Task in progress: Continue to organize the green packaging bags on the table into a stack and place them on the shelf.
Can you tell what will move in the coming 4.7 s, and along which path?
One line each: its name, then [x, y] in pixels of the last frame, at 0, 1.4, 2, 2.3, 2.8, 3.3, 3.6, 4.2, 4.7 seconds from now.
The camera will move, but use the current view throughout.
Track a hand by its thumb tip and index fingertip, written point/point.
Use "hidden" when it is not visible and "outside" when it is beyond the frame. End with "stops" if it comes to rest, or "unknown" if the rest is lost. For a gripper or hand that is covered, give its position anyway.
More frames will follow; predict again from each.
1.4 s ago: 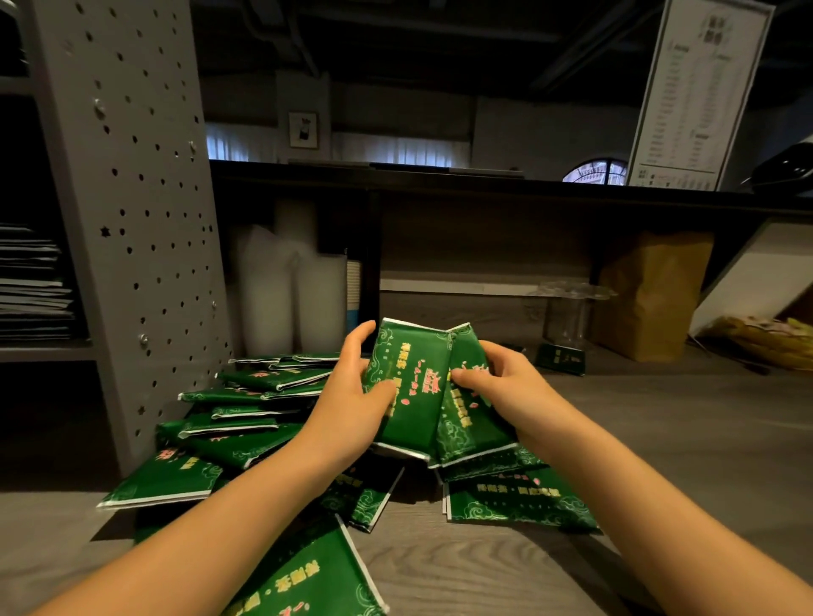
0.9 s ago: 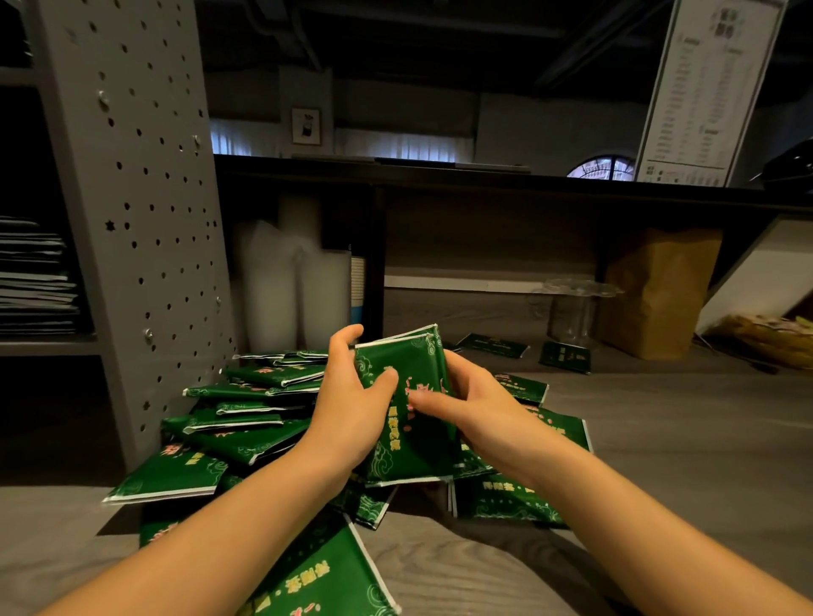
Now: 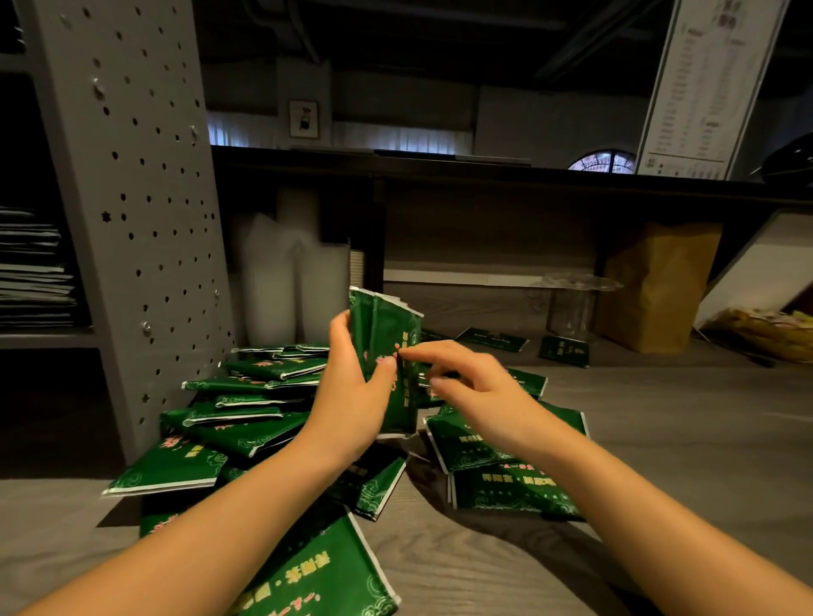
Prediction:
stack of green packaging bags: [379, 362] [371, 374] [396, 368] [399, 372] [403, 375] [376, 379] [401, 387] [396, 386] [390, 379]
green packaging bag: [394, 363] [417, 374] [398, 365] [400, 369] [404, 373] hidden hidden hidden hidden
green packaging bag: [546, 428] [546, 428] [546, 428] [544, 422] [519, 379] [425, 373] [403, 388] [404, 389] [402, 381]
green packaging bag: [514, 489] [514, 489] [514, 489] [514, 489] [514, 489] [514, 489] [514, 489] [527, 479] [522, 424]
left hand: [395, 351]/[379, 308] [384, 349]/[370, 304] [397, 351]/[366, 296] [394, 351]/[362, 297] [395, 355]/[363, 303] [386, 343]/[359, 311] [406, 368]/[367, 314] [395, 362]/[355, 311] [390, 355]/[357, 301]
right hand: [429, 374]/[393, 343] [420, 367]/[423, 321] [435, 354]/[425, 308] [503, 427]/[500, 394] [519, 364]/[510, 361] [450, 350]/[435, 326] [432, 359]/[427, 323] [550, 471]/[543, 446] [522, 379]/[505, 355]

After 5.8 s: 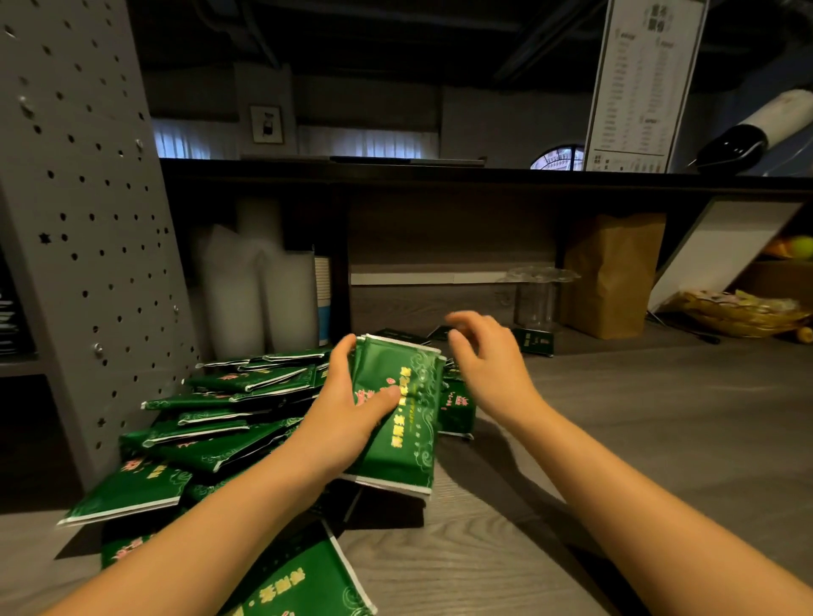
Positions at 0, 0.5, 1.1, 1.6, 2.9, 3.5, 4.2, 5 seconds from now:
stack of green packaging bags: [390, 413] [363, 384] [362, 384] [365, 389] [391, 303] [406, 295] [376, 335] [347, 382]
green packaging bag: [394, 414] [351, 385] [352, 385] [350, 386] hidden hidden hidden hidden
green packaging bag: [455, 406] [443, 410] [455, 408] [422, 370] [392, 292] [410, 283] [379, 326] [348, 375]
green packaging bag: [533, 342] [533, 342] [533, 342] [533, 342] [533, 342] [533, 342] [514, 380] [513, 403]
green packaging bag: [457, 336] [457, 336] [457, 336] hidden hidden [464, 327] [461, 379] [436, 397]
left hand: [398, 385]/[362, 327] [364, 359]/[319, 306] [364, 359]/[321, 308] [363, 363]/[314, 314] [392, 276]/[340, 249] [406, 272]/[369, 246] [375, 305]/[331, 271] [341, 348]/[303, 307]
right hand: [448, 331]/[442, 316] [434, 408]/[463, 394] [457, 407]/[482, 353] [420, 352]/[401, 340] [455, 312]/[450, 309] [464, 336]/[475, 337] [467, 399]/[461, 388] [515, 406]/[529, 379]

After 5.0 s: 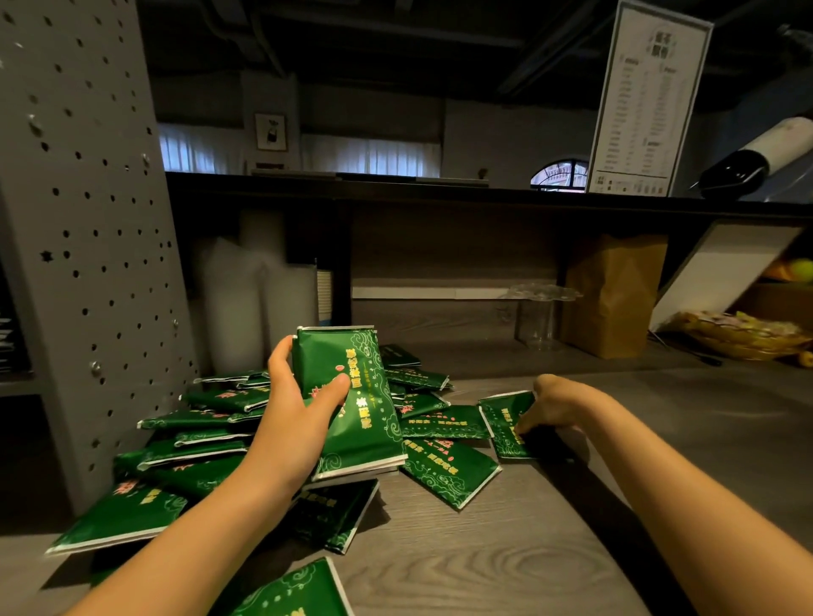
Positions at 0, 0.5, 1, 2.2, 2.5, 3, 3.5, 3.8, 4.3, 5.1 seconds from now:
stack of green packaging bags: [348, 404] [357, 410] [352, 421] [345, 406] [337, 401] [331, 402] [335, 405] [340, 407] [345, 419] [337, 404]
green packaging bag: [351, 399] [358, 405] [349, 419] hidden hidden hidden hidden hidden hidden hidden
green packaging bag: [514, 424] [518, 390] [391, 412] [348, 404] [338, 399] [333, 400] [336, 401] [341, 405] hidden hidden
green packaging bag: [445, 423] [445, 423] [445, 423] [445, 423] [422, 427] [431, 424] [461, 419] [445, 359] [359, 418] [337, 405]
left hand: [344, 370]/[306, 326] [355, 380]/[316, 329] [358, 389]/[306, 338] [346, 374]/[291, 322] [333, 368]/[297, 321] [326, 367]/[295, 328] [328, 368]/[295, 330] [334, 370]/[288, 326] [331, 366]/[293, 336] [341, 374]/[290, 333]
right hand: [516, 428]/[530, 400] [504, 364]/[505, 355] [395, 380]/[376, 374] [413, 409]/[404, 386] [423, 449]/[426, 405] [438, 413]/[432, 403] [453, 405]/[455, 383] [455, 351]/[445, 330] [365, 410]/[375, 347] [421, 466]/[425, 400]

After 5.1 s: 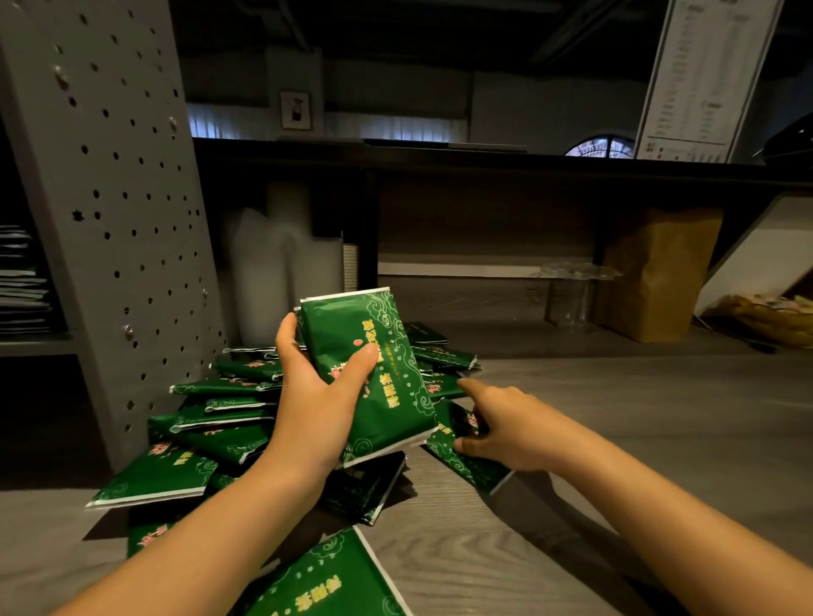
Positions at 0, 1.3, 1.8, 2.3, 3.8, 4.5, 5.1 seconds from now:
stack of green packaging bags: [366, 376] [363, 400] [354, 383] [290, 325] [339, 350] [347, 352] [345, 367]
green packaging bag: [467, 451] [392, 374] [368, 383] [288, 320] [340, 347] [348, 350] hidden
green packaging bag: hidden hidden hidden hidden [473, 381] [486, 363] [374, 360]
left hand: [371, 345]/[318, 303] [331, 338]/[314, 314] [392, 346]/[304, 295] [288, 298]/[218, 275] [339, 319]/[282, 279] [347, 322]/[287, 277] [322, 310]/[313, 299]
right hand: [449, 443]/[454, 377] [397, 383]/[397, 323] [363, 384]/[375, 324] [417, 324]/[420, 326] [469, 390]/[484, 364] [490, 374]/[491, 346] [371, 360]/[368, 306]

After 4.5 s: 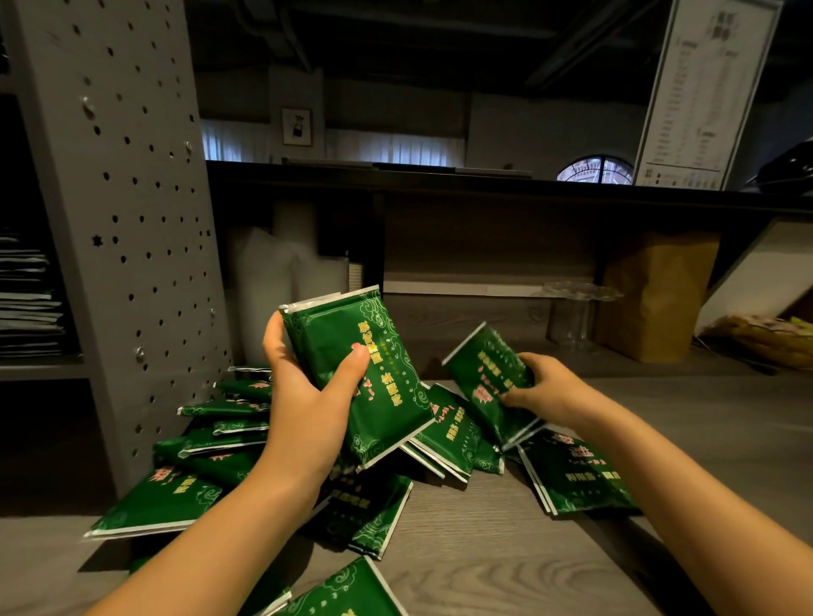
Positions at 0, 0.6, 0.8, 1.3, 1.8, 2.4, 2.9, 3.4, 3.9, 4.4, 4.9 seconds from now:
stack of green packaging bags: [358, 376] [357, 392] [360, 397] [316, 364] [324, 371] [353, 388] [386, 415] [358, 382] [341, 373] [365, 384] [358, 393]
green packaging bag: [493, 385] [386, 385] [370, 401] [322, 365] [329, 372] [359, 391] hidden hidden hidden hidden hidden
green packaging bag: [447, 429] [447, 429] [447, 429] [447, 429] [439, 435] [456, 372] [400, 420] [363, 384] [346, 374] [373, 387] [366, 399]
green packaging bag: hidden hidden hidden [406, 427] [406, 427] hidden hidden [442, 428] [434, 419] [469, 357] [437, 388]
left hand: [360, 346]/[299, 301] [335, 335]/[325, 323] [380, 355]/[325, 311] [322, 330]/[271, 312] [328, 335]/[273, 310] [368, 351]/[322, 316] [416, 374]/[346, 319] [353, 347]/[307, 314] [334, 336]/[284, 303] [363, 349]/[318, 309] [388, 345]/[324, 304]
right hand: [497, 396]/[498, 368] [384, 385]/[381, 331] [372, 405]/[376, 322] [475, 390]/[443, 365] [439, 434]/[456, 383] [455, 339]/[454, 299] [398, 373]/[423, 305] [439, 398]/[462, 372] [433, 404]/[461, 324] [468, 324]/[456, 300] [435, 346]/[418, 321]

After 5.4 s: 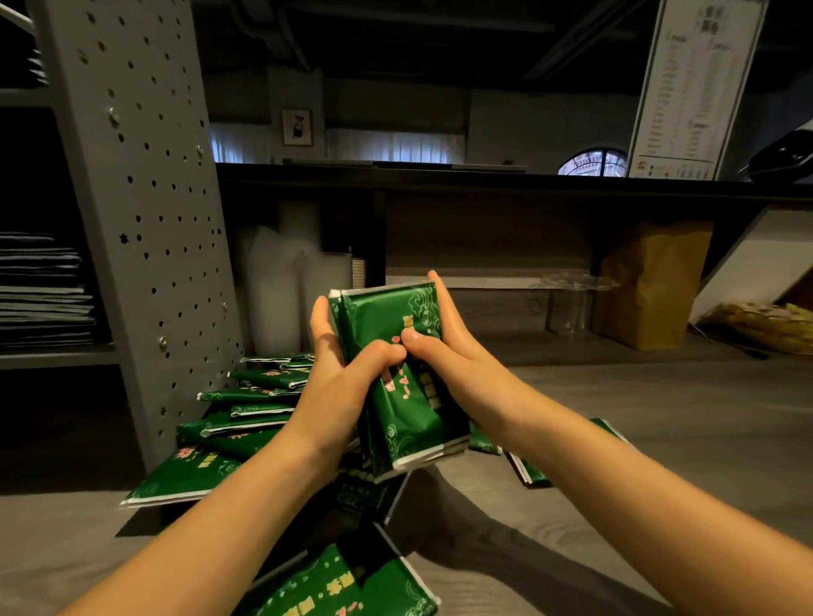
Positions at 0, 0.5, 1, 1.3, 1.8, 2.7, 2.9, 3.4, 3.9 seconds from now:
stack of green packaging bags: [400, 378] [478, 429] [525, 514] [547, 533] [549, 528] [107, 226] outside outside outside
green packaging bag: [405, 375] [480, 442] [526, 567] [548, 585] [551, 562] [152, 235] outside outside outside
left hand: [411, 360]/[361, 290] [493, 435]/[450, 327] [569, 518]/[459, 356] [603, 551]/[466, 365] [615, 540]/[481, 386] [106, 235]/outside outside outside outside
right hand: [398, 336]/[427, 267] [477, 428]/[538, 276] [515, 563]/[574, 355] [539, 591]/[586, 378] [526, 533]/[553, 383] outside/[76, 133] outside outside outside

